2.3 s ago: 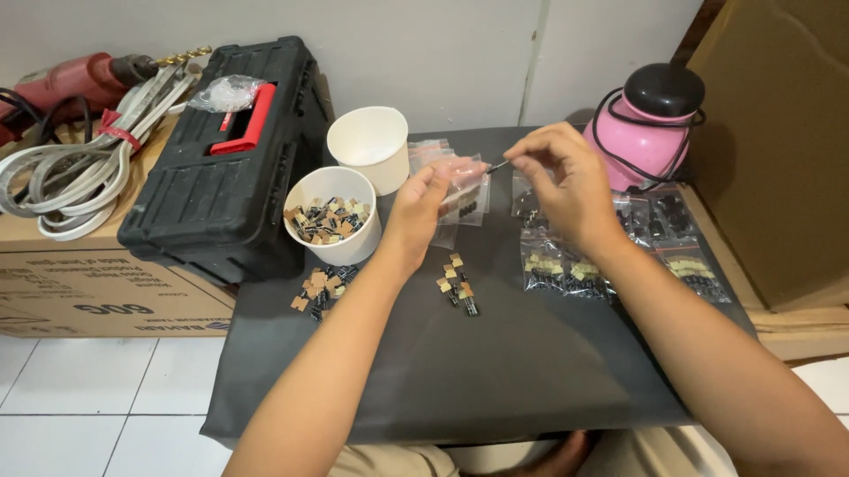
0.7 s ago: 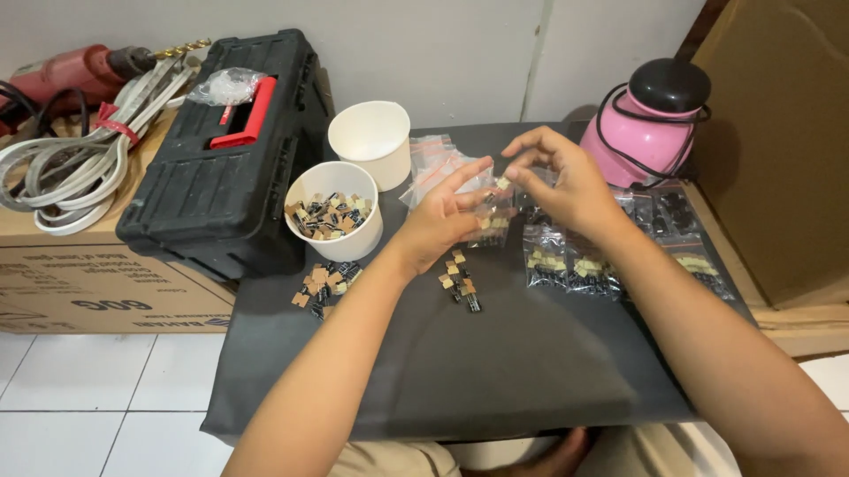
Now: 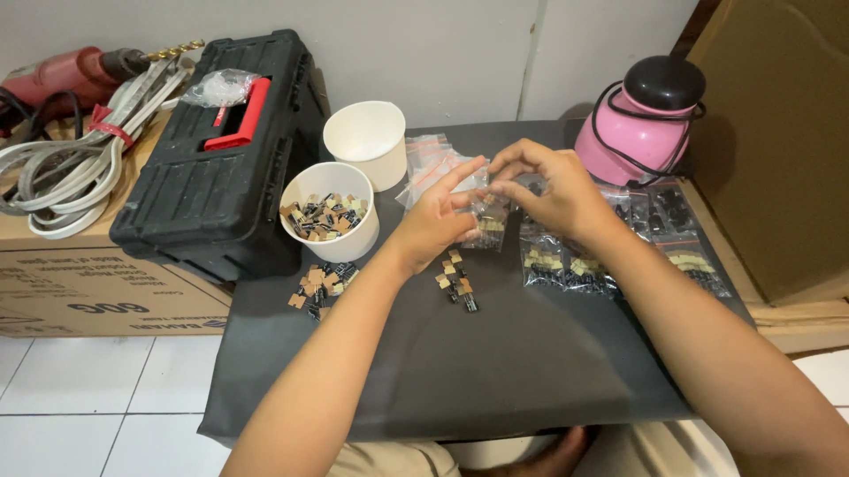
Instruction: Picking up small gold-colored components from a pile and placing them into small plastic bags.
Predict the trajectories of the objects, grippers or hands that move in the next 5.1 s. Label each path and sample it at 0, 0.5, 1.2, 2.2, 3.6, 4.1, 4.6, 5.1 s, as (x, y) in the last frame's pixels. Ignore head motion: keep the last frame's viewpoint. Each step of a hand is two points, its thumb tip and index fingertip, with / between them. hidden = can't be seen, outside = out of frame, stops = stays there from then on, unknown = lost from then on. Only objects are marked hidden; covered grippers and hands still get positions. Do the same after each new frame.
small clear zip bag: (487, 215) (480, 204) (476, 209) (477, 207) (504, 162) (509, 162) (496, 179) (483, 202)
left hand: (474, 225)/(482, 159) (469, 194)/(467, 149) (473, 192)/(472, 151) (478, 219)/(476, 150) (475, 186)/(476, 182) (471, 181)/(479, 182) (478, 187)/(488, 177) (468, 166)/(493, 170)
right hand: (492, 189)/(488, 171) (487, 190)/(474, 154) (484, 210)/(478, 168) (482, 218)/(489, 155) (527, 147)/(537, 116) (533, 143)/(545, 110) (513, 158)/(525, 119) (488, 187)/(497, 138)

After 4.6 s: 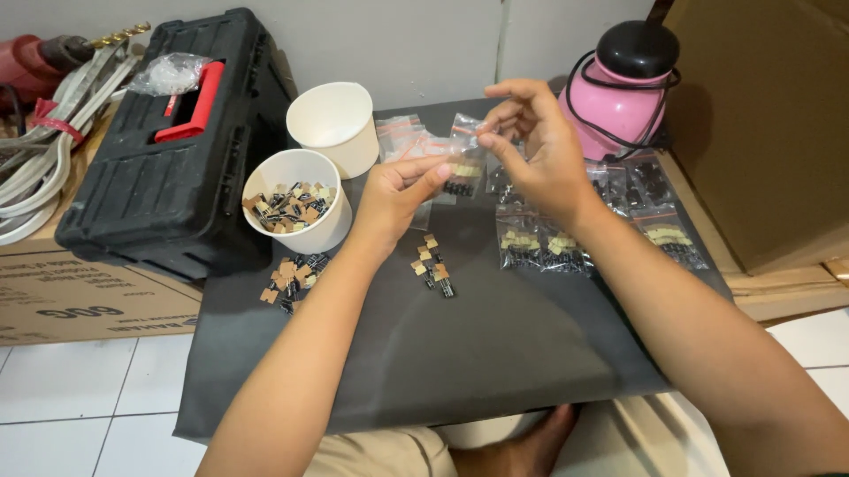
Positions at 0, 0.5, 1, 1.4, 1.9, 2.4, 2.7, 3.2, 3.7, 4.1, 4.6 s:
small clear zip bag: (464, 159) (452, 183) (448, 180) (420, 165) (422, 171) (447, 185) (452, 192) (454, 197) (451, 198) (451, 196) (444, 191)
black component with gold tab: (431, 244) (431, 244) (431, 244) (431, 244) (441, 241) (457, 154) (462, 167) hidden hidden hidden hidden
left hand: (447, 168)/(458, 157) (433, 147)/(463, 149) (431, 154)/(454, 140) (412, 141)/(416, 119) (409, 140)/(417, 136) (437, 159)/(451, 154) (450, 169)/(460, 163) (452, 172)/(463, 169) (450, 168)/(460, 167) (449, 165)/(464, 161) (435, 159)/(448, 156)
right hand: (480, 136)/(489, 93) (456, 167)/(462, 114) (456, 165)/(478, 110) (434, 247)/(423, 241) (448, 242)/(447, 236) (471, 137)/(465, 136) (463, 157)/(459, 142) (461, 173)/(463, 148) (452, 176)/(456, 153) (448, 171)/(454, 153) (450, 172)/(441, 146)

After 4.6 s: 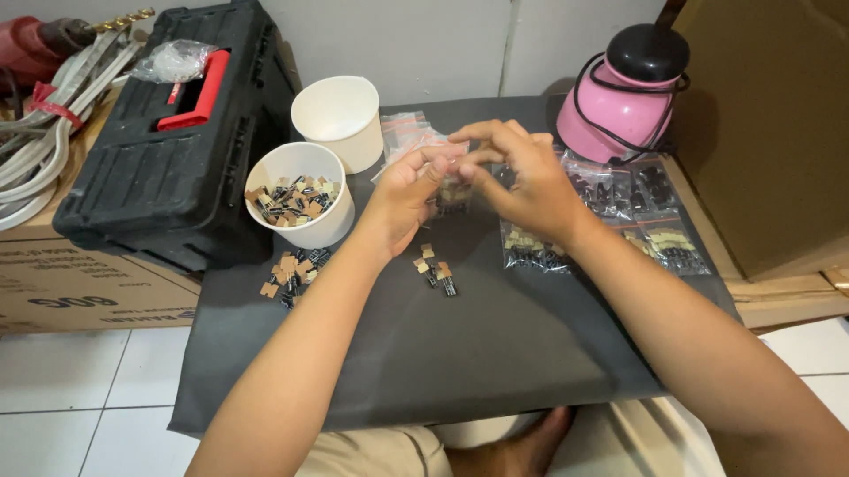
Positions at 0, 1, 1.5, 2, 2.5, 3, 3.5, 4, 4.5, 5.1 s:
small clear zip bag: (452, 188) (449, 193) (450, 186) (439, 171) (440, 168) (438, 168) (437, 168) (459, 188) (461, 194) (461, 199)
black component with gold tab: (447, 276) (447, 276) (447, 276) (447, 276) (454, 288) (457, 271) (460, 244) (464, 155) (463, 168) (464, 167)
left hand: (444, 155)/(457, 154) (451, 160)/(460, 144) (449, 155)/(461, 143) (425, 141)/(441, 128) (404, 133)/(432, 121) (403, 134)/(431, 122) (410, 135)/(433, 124) (448, 155)/(470, 145) (455, 167)/(475, 152) (452, 168)/(471, 155)
right hand: (460, 169)/(452, 143) (456, 180)/(448, 149) (459, 178)/(452, 139) (436, 266)/(433, 250) (449, 298)/(447, 277) (461, 268)/(448, 251) (457, 257)/(456, 240) (472, 150)/(478, 133) (462, 170)/(462, 161) (462, 169)/(464, 163)

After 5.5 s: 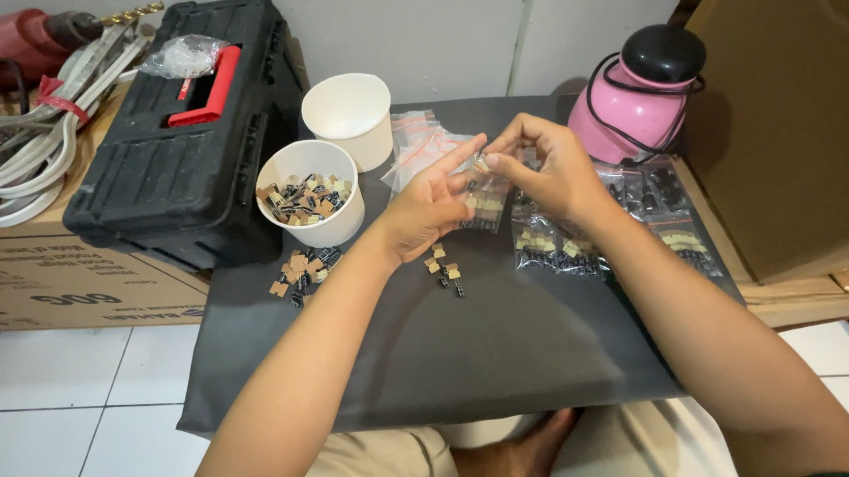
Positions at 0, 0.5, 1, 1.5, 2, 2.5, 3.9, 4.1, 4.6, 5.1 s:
small clear zip bag: (484, 199) (476, 199) (471, 194) (470, 198) (473, 190) (478, 188) (481, 156) (490, 151) (475, 162) (472, 179)
left hand: (477, 213)/(475, 141) (466, 184)/(467, 146) (466, 168)/(469, 133) (464, 167)/(472, 135) (466, 197)/(462, 130) (471, 219)/(464, 122) (451, 162)/(429, 157) (459, 162)/(446, 149) (456, 168)/(453, 152) (453, 185)/(449, 172)
right hand: (486, 162)/(491, 155) (481, 166)/(483, 158) (482, 162)/(477, 156) (482, 168)/(475, 180) (473, 186)/(478, 167) (471, 180)/(480, 167) (480, 146)/(495, 136) (488, 141)/(501, 129) (485, 146)/(485, 136) (471, 159)/(471, 155)

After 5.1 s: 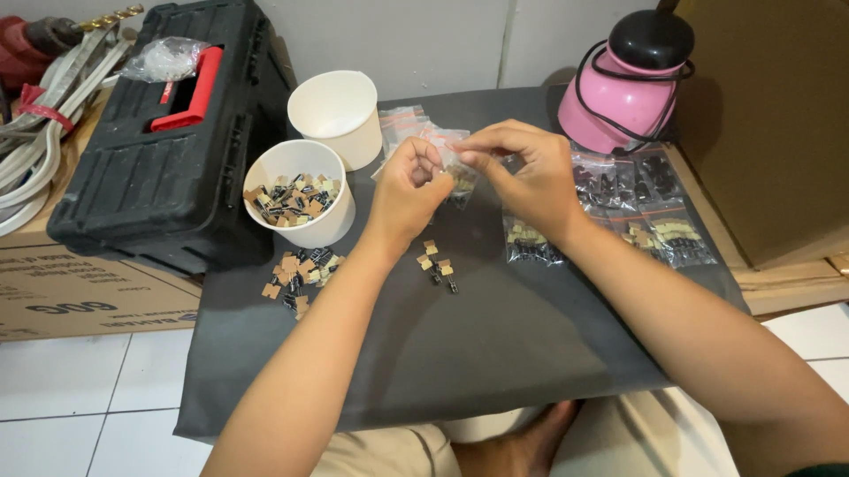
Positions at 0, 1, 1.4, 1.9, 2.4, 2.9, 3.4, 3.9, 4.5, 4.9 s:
small clear zip bag: (459, 172) (459, 123) (454, 129) (457, 125) (443, 161) (420, 151) (440, 159) (450, 175) (462, 191) (465, 195)
black component with gold tab: (431, 250) (431, 250) (431, 250) (431, 250) (431, 250) (431, 250) (447, 252) (480, 119) (474, 156) (470, 171)
left hand: (442, 179)/(436, 166) (449, 151)/(447, 163) (456, 160)/(447, 158) (456, 156)/(441, 140) (411, 133)/(441, 102) (384, 124)/(414, 99) (405, 130)/(436, 110) (433, 146)/(465, 153) (454, 161)/(484, 154) (458, 163)/(480, 153)
right hand: (456, 152)/(456, 148) (465, 158)/(480, 100) (460, 163)/(475, 93) (466, 160)/(479, 94) (462, 188)/(474, 129) (438, 231)/(433, 219) (449, 250)/(449, 246) (501, 111)/(495, 106) (480, 153)/(486, 130) (474, 165)/(476, 158)

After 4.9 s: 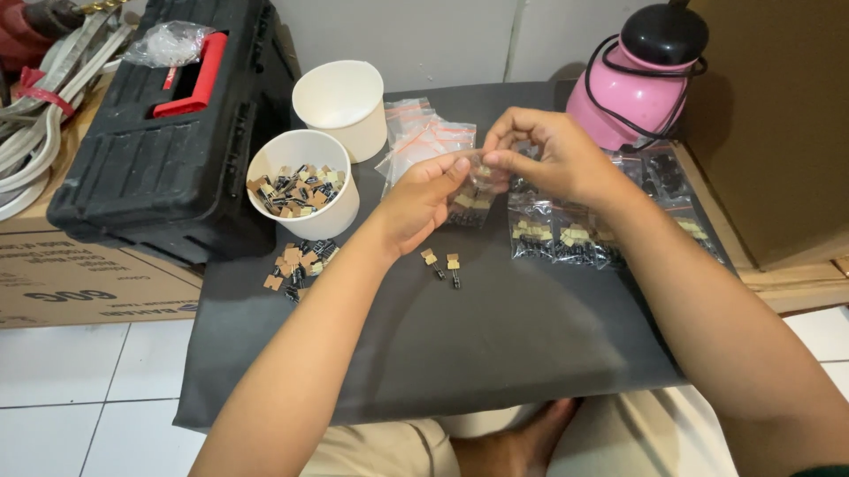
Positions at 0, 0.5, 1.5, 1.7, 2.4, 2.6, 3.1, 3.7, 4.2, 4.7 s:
small clear zip bag: (474, 191) (470, 188) (467, 188) (468, 188) (454, 166) (448, 159) (450, 160) (473, 183) (469, 187) (464, 180)
black component with gold tab: (454, 269) (454, 269) (454, 269) (454, 269) (454, 269) (454, 269) (460, 194) (489, 155) hidden hidden
left hand: (468, 158)/(490, 149) (461, 151)/(485, 141) (459, 153)/(482, 138) (462, 153)/(483, 138) (440, 136)/(462, 123) (424, 130)/(448, 112) (431, 130)/(452, 116) (466, 154)/(488, 143) (463, 160)/(479, 146) (453, 146)/(474, 129)
right hand: (484, 161)/(486, 154) (491, 143)/(481, 156) (485, 152)/(489, 184) (486, 154)/(496, 184) (471, 183)/(475, 168) (457, 263)/(453, 250) (463, 194)/(461, 184) (489, 140)/(483, 132) (483, 167)/(480, 158) (485, 157)/(468, 138)

